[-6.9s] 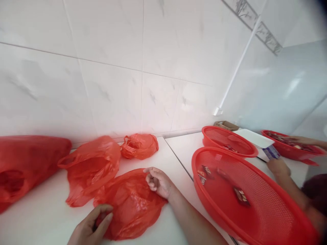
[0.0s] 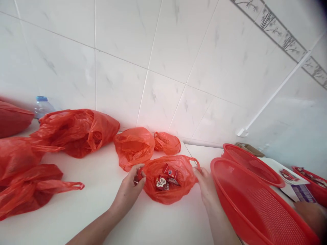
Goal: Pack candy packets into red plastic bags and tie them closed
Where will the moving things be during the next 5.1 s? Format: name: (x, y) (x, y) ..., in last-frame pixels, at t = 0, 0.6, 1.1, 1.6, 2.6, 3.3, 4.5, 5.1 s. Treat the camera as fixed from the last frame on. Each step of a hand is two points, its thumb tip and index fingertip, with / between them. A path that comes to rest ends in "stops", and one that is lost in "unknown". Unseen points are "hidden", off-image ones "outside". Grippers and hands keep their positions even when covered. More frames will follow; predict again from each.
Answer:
red plastic bag: (169, 179) (169, 165) (160, 177) (165, 179) (163, 178) (165, 171) (134, 168) (16, 159)
left hand: (145, 177)/(145, 167) (156, 125)/(151, 116) (163, 143)/(172, 146) (169, 157)/(176, 155) (163, 153)/(164, 157) (172, 176)/(171, 187) (123, 157)/(139, 149) (115, 160)/(124, 152)
right hand: (196, 167)/(193, 168) (212, 135)/(212, 140) (173, 144)/(170, 135) (176, 141)/(173, 152) (174, 152)/(168, 147) (175, 158)/(173, 155) (175, 158)/(175, 159) (174, 157)/(172, 158)

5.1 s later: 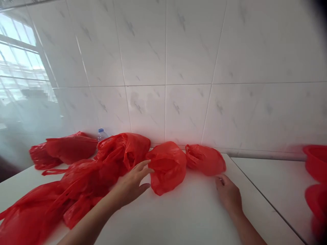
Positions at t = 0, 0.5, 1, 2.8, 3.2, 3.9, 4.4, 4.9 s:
red plastic bag: (167, 167) (171, 169) (187, 185) (199, 213) (210, 235) outside outside (219, 235)
red plastic bag: hidden hidden hidden (173, 160) (168, 167) stops
left hand: (145, 182)/(152, 173) (156, 169)/(156, 163) (162, 168)/(168, 161) outside/(200, 207) (193, 241)/(190, 191) outside (172, 225)/(197, 211) (202, 244)/(209, 229)
right hand: (216, 178)/(214, 180) (168, 204)/(164, 189) (215, 207)/(207, 203) (182, 141)/(186, 137) (197, 185)/(197, 191) unknown

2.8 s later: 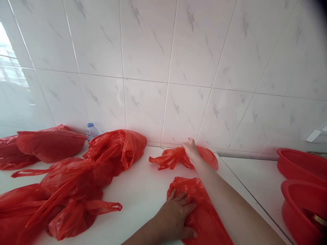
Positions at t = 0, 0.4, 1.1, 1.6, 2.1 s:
red plastic bag: (200, 210) (213, 233) outside outside (232, 236)
red plastic bag: (171, 159) (168, 166) stops
left hand: (201, 244)/(199, 204) (195, 237)/(190, 189) outside (177, 224)/(200, 208) (208, 239)/(213, 225)
right hand: (182, 141)/(186, 137) (200, 183)/(200, 189) unknown

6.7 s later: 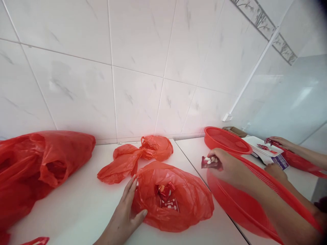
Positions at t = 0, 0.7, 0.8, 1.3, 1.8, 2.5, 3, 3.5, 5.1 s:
red plastic bag: (171, 196) (171, 196) (172, 196) (168, 198) (163, 203) (155, 190) (162, 198) (161, 192) (171, 184)
left hand: (142, 205)/(137, 180) (142, 206)/(137, 180) (140, 205)/(137, 179) (132, 187)/(133, 168) (122, 157)/(124, 151) (146, 159)/(144, 148) (159, 178)/(166, 172) (150, 171)/(151, 179) (176, 205)/(172, 204)

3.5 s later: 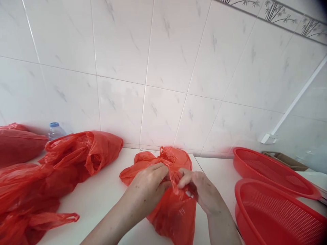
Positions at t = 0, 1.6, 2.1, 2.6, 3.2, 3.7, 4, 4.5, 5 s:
red plastic bag: (174, 208) (186, 204) (177, 196) (131, 205) (52, 221) stops
red plastic bag: (136, 169) (136, 169) (136, 169) (136, 169) (146, 169) (145, 170) (144, 173) (171, 208) (172, 195)
left hand: (165, 180)/(166, 188) (190, 227)/(185, 224) (168, 222)/(177, 210) unknown
right hand: (189, 172)/(180, 188) (190, 171)/(189, 172) (190, 175)/(190, 178) (187, 175)/(186, 177) (174, 177)/(177, 167) (171, 182)/(174, 170) (174, 185)/(172, 185) (170, 215)/(166, 211) (202, 193)/(193, 193)

